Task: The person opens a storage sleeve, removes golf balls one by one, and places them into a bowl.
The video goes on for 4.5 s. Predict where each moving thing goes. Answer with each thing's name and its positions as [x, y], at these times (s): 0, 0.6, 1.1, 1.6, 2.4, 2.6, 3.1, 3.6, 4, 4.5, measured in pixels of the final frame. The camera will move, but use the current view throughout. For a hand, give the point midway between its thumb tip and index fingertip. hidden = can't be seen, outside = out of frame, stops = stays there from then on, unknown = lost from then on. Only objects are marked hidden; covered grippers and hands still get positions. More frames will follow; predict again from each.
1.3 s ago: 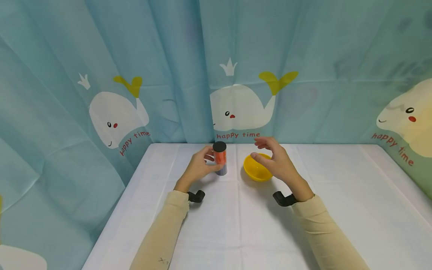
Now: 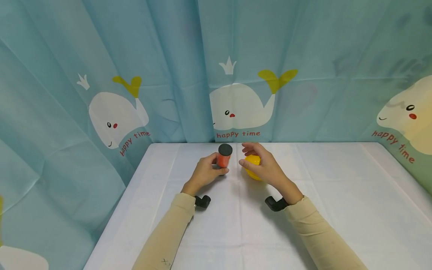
round black cap: [225, 150] [233, 151] [242, 155] [244, 155] [246, 153] [247, 151] [247, 152] [247, 153] [249, 150] [252, 148]
orange golf ball: [224, 157] [229, 158] [235, 159] [235, 159] [238, 157] [239, 155] [238, 156] [238, 158] [238, 157] [235, 155]
dark blue golf ball: [221, 170] [218, 166] [219, 166] [219, 165] [219, 162] [219, 162] [218, 162] [217, 163] [216, 164] [212, 162]
right hand: [241, 154] [240, 154] [240, 155] [241, 156] [244, 155] [245, 153] [245, 154] [245, 156] [247, 153] [251, 151]

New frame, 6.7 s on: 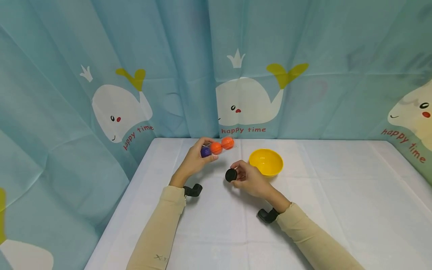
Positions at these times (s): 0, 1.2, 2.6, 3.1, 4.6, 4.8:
clear plastic storage sleeve: [219, 147] [220, 148] [227, 151] [231, 150] [241, 150] [241, 151]
round black cap: [231, 175] [227, 184] stops
orange golf ball: [227, 143] [229, 144] [236, 149] [241, 149] [251, 151] [251, 152]
orange golf ball: [216, 148] [217, 149] [224, 151] [227, 151] [237, 150] [237, 150]
dark blue golf ball: [206, 151] [207, 152] [213, 154] [216, 152] [226, 149] [226, 150]
left hand: [216, 149] [217, 150] [224, 153] [228, 152] [238, 152] [238, 152]
right hand: [231, 177] [234, 181] [260, 151] [264, 152] [262, 153] [259, 154]

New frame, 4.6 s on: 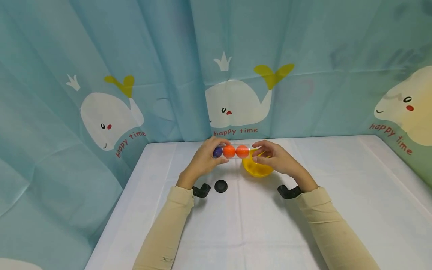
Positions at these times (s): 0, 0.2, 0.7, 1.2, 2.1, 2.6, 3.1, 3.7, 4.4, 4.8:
orange golf ball: [242, 151] [242, 153] [246, 154] [250, 153] [252, 152] [254, 152] [258, 151] [261, 151] [262, 155] [260, 157]
right hand: [253, 154] [251, 154] [249, 155] [251, 155] [254, 154] [256, 154] [259, 153] [263, 152] [264, 156] [263, 158]

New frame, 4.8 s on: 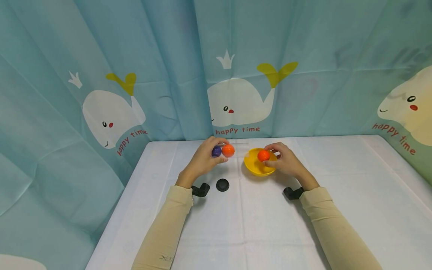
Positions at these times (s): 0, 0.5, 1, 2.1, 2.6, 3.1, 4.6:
orange golf ball: [264, 156] [263, 157] [263, 165] stops
orange golf ball: [228, 150] [228, 150] [228, 150] [228, 151] [236, 152] [248, 152] [259, 152]
dark blue golf ball: [217, 151] [217, 152] [216, 152] [217, 151] [221, 151] [234, 152] [238, 150]
right hand: [265, 157] [264, 159] [264, 157] [254, 153] [250, 154] [250, 154] [257, 154]

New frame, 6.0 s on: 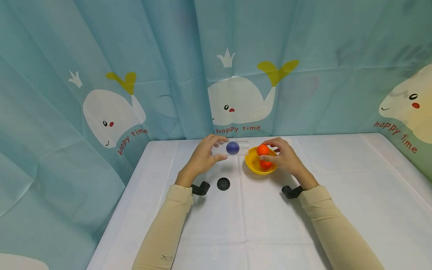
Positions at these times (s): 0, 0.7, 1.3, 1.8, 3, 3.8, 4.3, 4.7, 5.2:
orange golf ball: [263, 151] [258, 156] [256, 159] [255, 163] stops
dark blue golf ball: [232, 148] [222, 148] [217, 150] [217, 150] [224, 151] [243, 151] [250, 151] [253, 150] [256, 149]
right hand: [261, 152] [258, 157] [256, 161] [257, 159] [251, 152] [249, 153] [250, 153] [251, 152] [255, 151]

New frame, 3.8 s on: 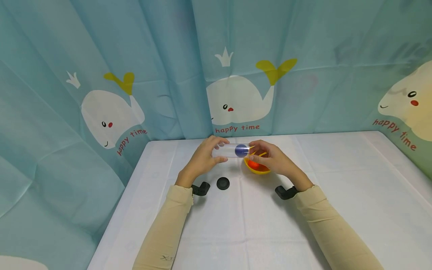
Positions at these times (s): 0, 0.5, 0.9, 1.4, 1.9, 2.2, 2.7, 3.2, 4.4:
dark blue golf ball: [242, 151] [249, 150] [252, 150] [255, 148] [260, 147] [260, 151] [263, 154] [263, 159] [261, 166]
right hand: [248, 152] [249, 152] [250, 151] [254, 150] [259, 150] [260, 154] [264, 156] [263, 162] [263, 156]

